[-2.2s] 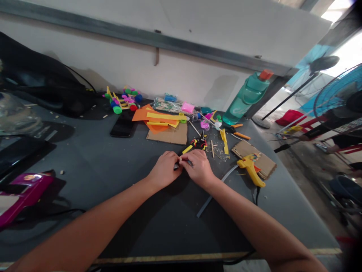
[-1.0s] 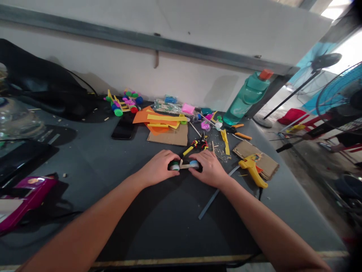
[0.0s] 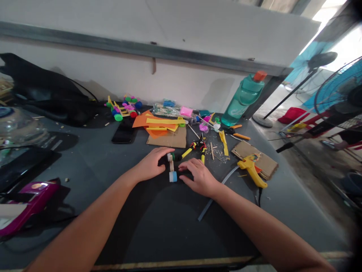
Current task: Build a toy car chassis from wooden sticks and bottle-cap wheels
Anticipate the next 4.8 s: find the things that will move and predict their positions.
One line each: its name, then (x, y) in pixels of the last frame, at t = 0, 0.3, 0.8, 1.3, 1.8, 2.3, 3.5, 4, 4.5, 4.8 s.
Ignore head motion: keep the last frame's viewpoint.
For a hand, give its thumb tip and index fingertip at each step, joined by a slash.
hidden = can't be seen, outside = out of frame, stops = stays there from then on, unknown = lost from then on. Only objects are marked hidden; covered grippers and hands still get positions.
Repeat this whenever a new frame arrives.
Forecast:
wooden stick chassis with bottle-cap wheels: (172, 167) (171, 169) (163, 142) (172, 137) stops
thin wooden stick: (212, 150) (212, 150) (212, 150) (212, 150) (212, 150) (212, 150) (218, 147) (205, 151) stops
left hand: (162, 164)/(175, 151) (165, 163)/(175, 154) (156, 146)/(155, 139) (166, 138)/(166, 133) (163, 140)/(164, 132) (156, 133)/(157, 131) (189, 161)/(185, 164) (194, 160)/(196, 160) (168, 140)/(163, 129) (167, 142)/(167, 135)
right hand: (182, 177)/(179, 170) (184, 174)/(181, 165) (194, 161)/(191, 156) (195, 162)/(191, 156) (194, 162)/(190, 156) (191, 162)/(188, 162) (212, 144)/(214, 151) (204, 155)/(203, 159) stops

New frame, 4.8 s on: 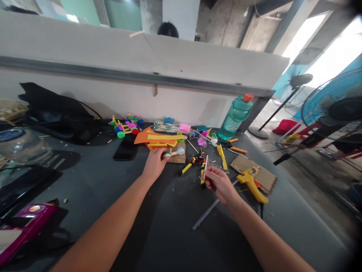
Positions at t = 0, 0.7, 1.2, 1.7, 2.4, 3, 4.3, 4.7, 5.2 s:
wooden stick chassis with bottle-cap wheels: (174, 153) (186, 201) (186, 198) (186, 198) (186, 202) (188, 201) (186, 193) stops
thin wooden stick: (205, 168) (215, 163) (214, 168) (215, 173) (215, 173) stops
left hand: (168, 158)/(168, 151) (178, 188)/(189, 189) (177, 182)/(191, 175) (180, 174)/(186, 172) (188, 191)/(189, 189) (181, 196)/(189, 186) (184, 193)/(185, 191) (183, 193)/(185, 192) (183, 197)/(184, 191)
right hand: (204, 171)/(205, 175) (212, 167)/(215, 168) (213, 173)/(215, 178) (215, 173)/(218, 178) (213, 173)/(215, 175) (191, 213)/(194, 198) (189, 194)/(188, 194) stops

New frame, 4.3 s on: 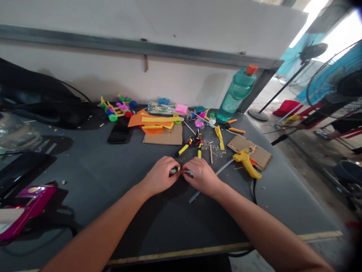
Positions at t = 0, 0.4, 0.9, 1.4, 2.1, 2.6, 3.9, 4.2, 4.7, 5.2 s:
left hand: (179, 172)/(181, 170) (179, 172)/(181, 171) (178, 176)/(180, 170) (180, 177)/(180, 171) (181, 177)/(182, 172) (180, 177)/(181, 171) (171, 164)/(177, 157) (167, 164)/(178, 159) (175, 165)/(179, 164) (175, 166)/(180, 165)
right hand: (185, 173)/(184, 173) (185, 173)/(184, 173) (184, 173)/(184, 172) (181, 172)/(182, 173) (182, 171)/(183, 173) (181, 172)/(182, 172) (179, 191)/(183, 178) (179, 191)/(182, 181) (179, 192)/(181, 182) (210, 151)/(212, 152)

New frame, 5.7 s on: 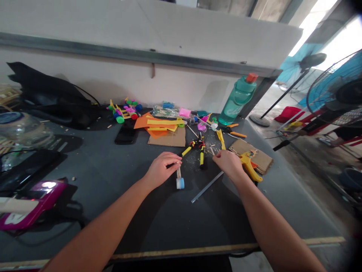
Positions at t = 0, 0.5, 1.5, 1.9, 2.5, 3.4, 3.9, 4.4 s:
thin wooden stick: (214, 154) (208, 153) (193, 160) (192, 160) (192, 159) (178, 161) stops
left hand: (180, 164)/(183, 164) (181, 164)/(184, 164) (182, 169)/(186, 160) (182, 167)/(184, 166) (172, 154)/(174, 148) (169, 162)/(169, 162) stops
right hand: (216, 157)/(217, 159) (206, 154)/(207, 148) (202, 155)/(200, 155) (200, 157)/(197, 156) (195, 161)/(192, 160) (189, 159)/(186, 161) stops

